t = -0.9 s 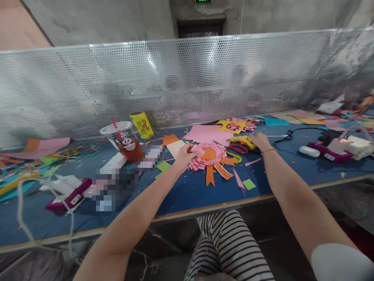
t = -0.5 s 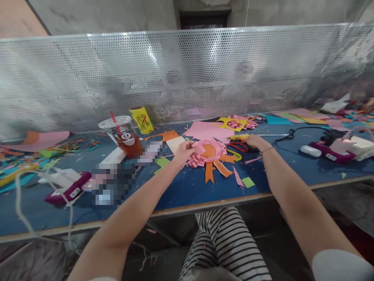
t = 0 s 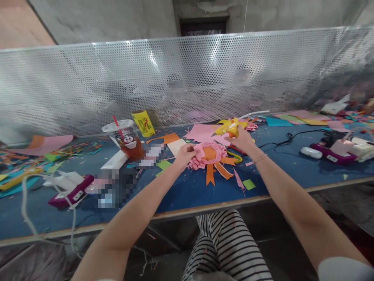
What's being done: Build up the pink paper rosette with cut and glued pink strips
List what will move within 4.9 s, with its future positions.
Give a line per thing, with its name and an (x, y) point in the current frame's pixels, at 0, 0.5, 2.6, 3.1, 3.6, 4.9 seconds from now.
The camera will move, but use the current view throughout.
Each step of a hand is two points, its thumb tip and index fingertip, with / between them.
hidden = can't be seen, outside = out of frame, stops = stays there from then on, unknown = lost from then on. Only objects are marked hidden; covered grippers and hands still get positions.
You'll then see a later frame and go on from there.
yellow hot glue gun: (233, 128) (212, 142) (261, 136) (264, 138) stops
small pink paper strip: (197, 148) (197, 147) (192, 147) (199, 145) (203, 147) (216, 142)
right hand: (226, 137)/(233, 131) (218, 146)/(221, 140) (259, 134)/(259, 134) (207, 151)/(205, 148) (206, 151)/(206, 152) (217, 143)/(220, 144)

